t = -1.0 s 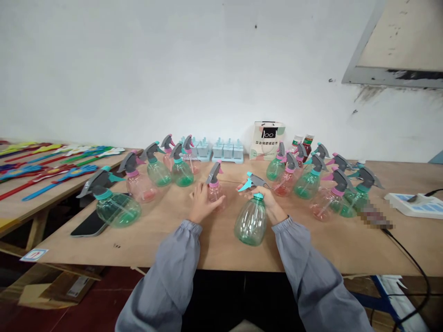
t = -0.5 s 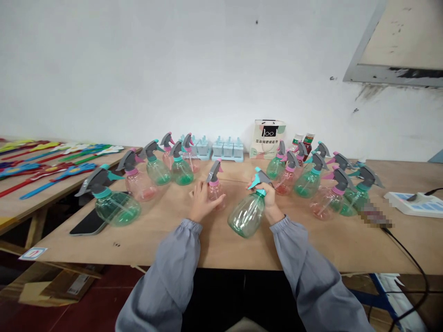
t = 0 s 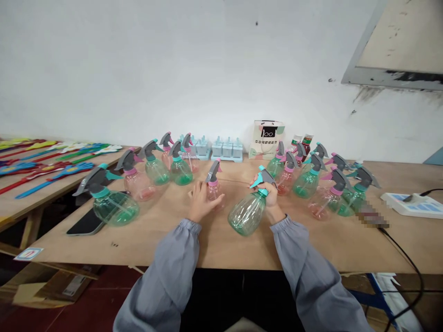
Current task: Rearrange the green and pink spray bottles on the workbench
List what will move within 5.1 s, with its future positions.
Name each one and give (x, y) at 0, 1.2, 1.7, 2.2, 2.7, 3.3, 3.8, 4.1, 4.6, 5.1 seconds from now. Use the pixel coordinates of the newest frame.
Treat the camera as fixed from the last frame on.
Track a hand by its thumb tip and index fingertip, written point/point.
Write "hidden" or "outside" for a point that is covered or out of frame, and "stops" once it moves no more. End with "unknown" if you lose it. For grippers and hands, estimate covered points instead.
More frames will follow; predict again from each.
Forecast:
green spray bottle with teal trigger: (250, 207) (297, 196) stops
pink spray bottle: (213, 186) (214, 187) (215, 187) (239, 201) (240, 200) (241, 202) stops
green spray bottle with teal trigger: (180, 168) (180, 168) (180, 168) (180, 168) (182, 167) (210, 193) (212, 195) stops
left hand: (221, 195)/(211, 189) (221, 195)/(212, 189) (222, 195)/(214, 186) (234, 203)/(225, 189) (192, 168)/(178, 157) (215, 198)/(204, 183) (217, 202)/(208, 187) stops
right hand: (259, 187)/(256, 180) (299, 175)/(300, 176) (303, 192)/(326, 184) (228, 185)/(230, 174) (238, 178)/(233, 175) (240, 180)/(236, 177) (244, 181)/(240, 179) (244, 182)/(241, 179) (246, 181)/(244, 179) (252, 179)/(248, 176)

